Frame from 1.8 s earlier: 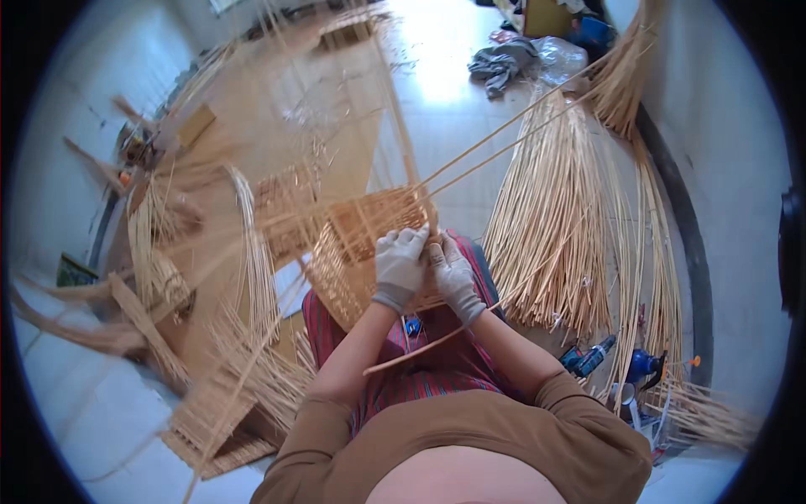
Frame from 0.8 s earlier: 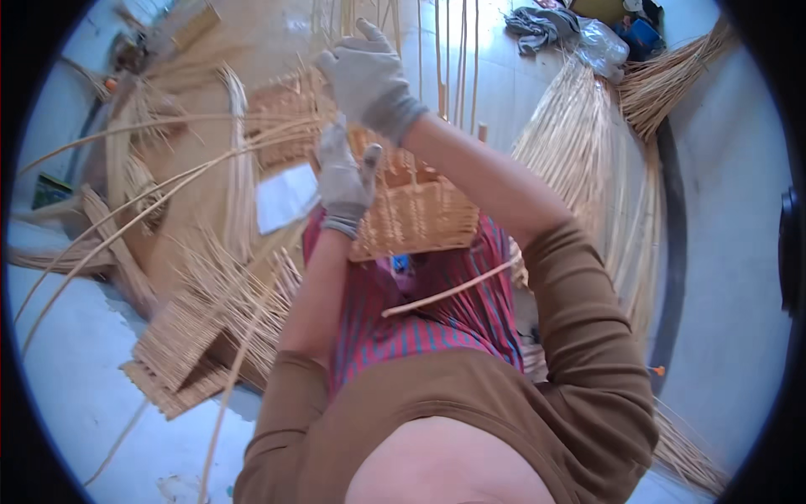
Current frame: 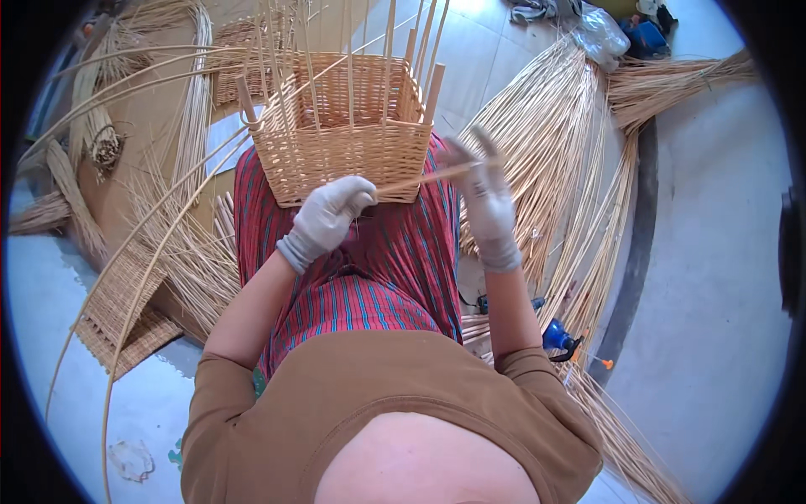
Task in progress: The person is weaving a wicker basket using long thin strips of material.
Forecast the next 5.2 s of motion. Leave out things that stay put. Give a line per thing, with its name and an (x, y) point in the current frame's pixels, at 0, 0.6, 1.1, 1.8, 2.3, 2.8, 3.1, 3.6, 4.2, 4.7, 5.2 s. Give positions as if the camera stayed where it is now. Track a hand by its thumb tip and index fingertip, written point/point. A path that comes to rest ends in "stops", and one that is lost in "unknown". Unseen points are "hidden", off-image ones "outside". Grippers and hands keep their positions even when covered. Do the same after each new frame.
long thin wicker strip: (447, 173) (521, 134) (421, 67) (474, 124) (188, 179) outside outside (453, 41) stops
long thin wicker strip: hidden hidden hidden hidden hidden hidden hidden hidden hidden (515, 206) (486, 177)
left hand: (368, 194)/(364, 192) (349, 127)/(336, 93) (401, 116)/(393, 130) (426, 136)/(425, 86) (386, 109)/(380, 82) (377, 38)/(374, 26) (483, 47)/(484, 41) (366, 124)/(358, 81) (391, 255)/(394, 242) (423, 232)/(422, 235) (422, 238)/(424, 242)
right hand: (469, 163)/(467, 142) (509, 122)/(504, 115) (441, 20)/(431, 9) (547, 127)/(527, 119) (432, 76)/(448, 61) (378, 102)/(407, 95) (407, 89)/(414, 89) (398, 93)/(406, 88) (498, 251)/(509, 249) (473, 234)/(465, 232) (504, 257)/(515, 262)

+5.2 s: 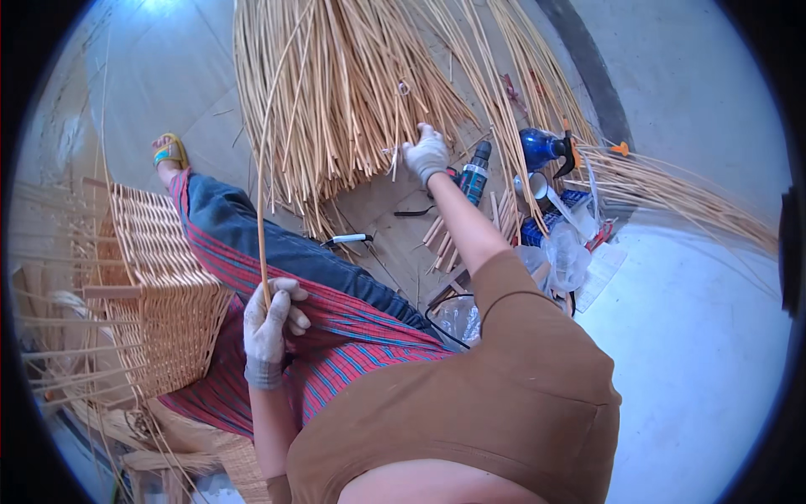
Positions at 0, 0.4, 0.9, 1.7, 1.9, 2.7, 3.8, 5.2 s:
long thin wicker strip: (262, 151) (260, 159) (243, 160) (229, 197) (229, 206) (250, 424) hidden (90, 275)
long thin wicker strip: hidden hidden (396, 104) (387, 97) (389, 121) (283, 259) hidden (258, 315)
long thin wicker strip: hidden hidden (402, 106) (394, 100) (396, 128) (285, 271) hidden (233, 389)
left hand: (280, 292)/(290, 285) (287, 287)/(295, 275) (284, 287)/(292, 273) (280, 279)/(289, 260) (282, 276)/(291, 258) (256, 365)/(264, 354) (237, 490)/(207, 469) (153, 292)/(160, 288)
right hand: (407, 140)/(423, 129) (409, 148)/(418, 139) (396, 146)/(394, 154) (391, 163)/(388, 173) (392, 198)/(387, 208) (295, 311)/(277, 303) outside (141, 264)/(133, 249)

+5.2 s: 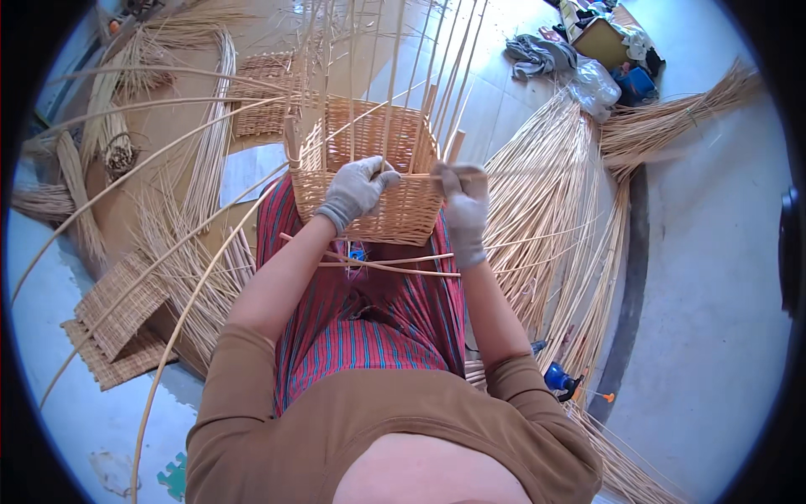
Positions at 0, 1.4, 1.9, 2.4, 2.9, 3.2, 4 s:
long thin wicker strip: (529, 168) (554, 164) stops
long thin wicker strip: (409, 271) (498, 194) (507, 189) (389, 97) (526, 172) (514, 166) (537, 127)
long thin wicker strip: (422, 258) (422, 258) (422, 258) (422, 258) (422, 258) (422, 258) (422, 235)
left hand: (394, 175)/(390, 180) (331, 191)/(321, 154) (355, 172)/(349, 150) (371, 158)/(366, 175) (373, 141)/(353, 136) (426, 166)/(420, 166) (318, 244)/(318, 235)
right hand: (444, 170)/(450, 161) (480, 190)/(482, 182) (473, 186)/(475, 183) (419, 90)/(422, 69) (493, 171)/(497, 164) (486, 151)/(493, 150) (399, 247)/(396, 240)

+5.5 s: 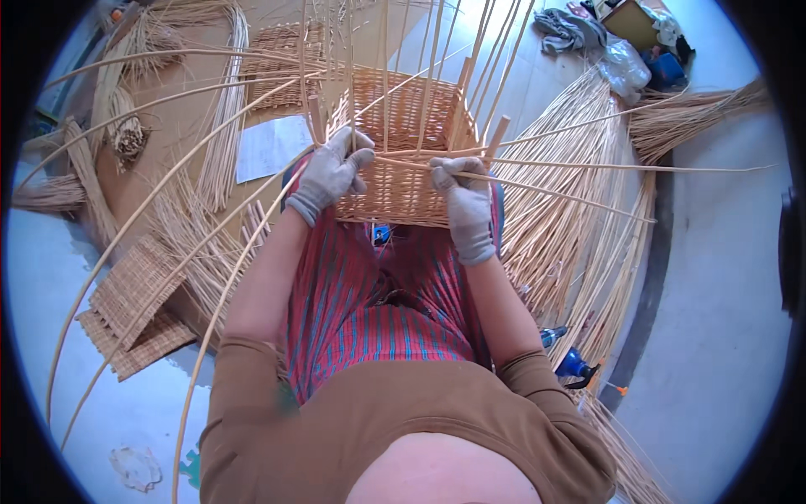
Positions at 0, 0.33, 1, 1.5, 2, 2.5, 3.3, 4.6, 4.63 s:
long thin wicker strip: (604, 166) (604, 166) (604, 166) (604, 166) (604, 166) (604, 166) (622, 171) (629, 173) (629, 173)
long thin wicker strip: (586, 123) (586, 123) (586, 123) (586, 123) (586, 123) (586, 123) (605, 162) (612, 126) (612, 126)
long thin wicker strip: (504, 181) (378, 96) (554, 173) (584, 183) (487, 109) (586, 188) (613, 171) (630, 179) (630, 179)
left hand: (369, 150)/(367, 153) (369, 137)/(364, 145) (384, 138)/(370, 148) (384, 129)/(374, 113) (432, 129)/(418, 148) (451, 118)/(423, 115) (357, 158)/(341, 136) (333, 119)/(344, 96) (339, 129)/(347, 104)
right hand: (438, 167)/(447, 163) (389, 78)/(388, 28) (468, 137)/(459, 141) (514, 153)/(512, 153) (495, 88)/(513, 64) (537, 162)/(528, 165) (516, 117)/(519, 115) (463, 126)/(456, 117) (464, 127)/(458, 118)

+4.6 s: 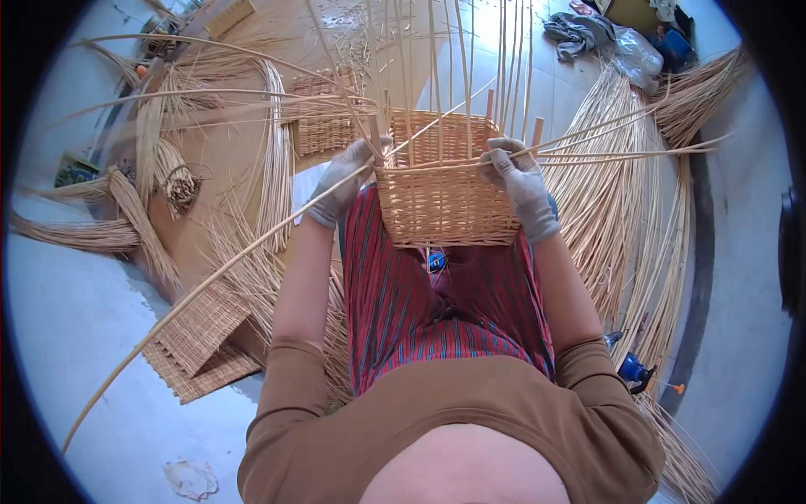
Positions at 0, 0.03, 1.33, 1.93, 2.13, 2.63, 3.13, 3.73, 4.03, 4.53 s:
long thin wicker strip: (604, 125) (604, 125) (604, 125) (596, 145) (603, 144) (539, 99) (573, 147) (433, 177) (499, 147) hidden
left hand: (381, 159)/(387, 138) (387, 168)/(391, 144) (426, 170)/(423, 168) (447, 158)/(441, 166) (451, 137)/(427, 129) (492, 151)/(477, 153) (522, 180)/(520, 129) (504, 156)/(500, 145) (444, 105)/(447, 104) (395, 195)/(387, 177)
right hand: (495, 151)/(488, 143) (497, 151)/(491, 144) (517, 155)/(521, 153) (551, 150)/(554, 136) (551, 150)/(551, 143) (532, 90)/(530, 82) (584, 127)/(582, 118) (523, 135)/(517, 104) (492, 155)/(514, 147) (507, 117)/(534, 107)

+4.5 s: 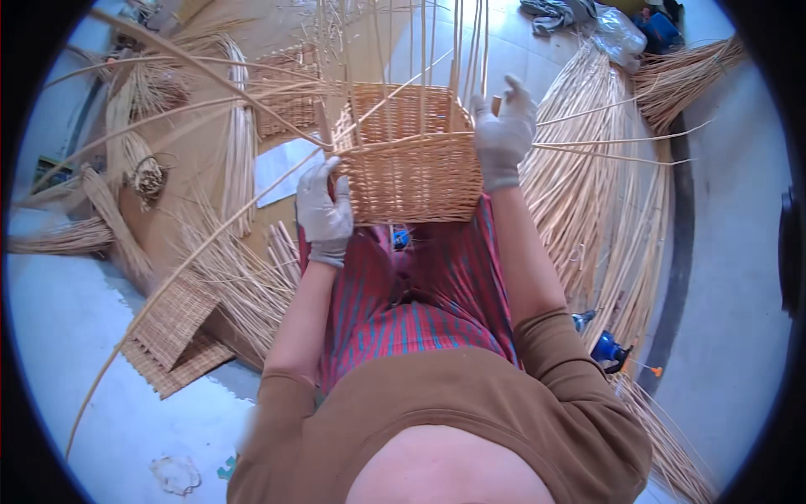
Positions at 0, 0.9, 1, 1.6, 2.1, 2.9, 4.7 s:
long thin wicker strip: (176, 271) (176, 271) (176, 271) (176, 271) (176, 271) (176, 271) (486, 58)
left hand: (344, 176)/(334, 158) (338, 182)/(323, 157) (338, 183)/(323, 159) (347, 184)/(324, 165) (368, 132)/(359, 122) (376, 126)/(360, 138) (268, 112)/(316, 113)
right hand: (462, 89)/(494, 79) (300, 84)/(322, 61) (298, 84)/(320, 58) (369, 96)/(357, 101) (422, 128)/(415, 129) (447, 137)/(453, 122) (425, 120)/(406, 130)

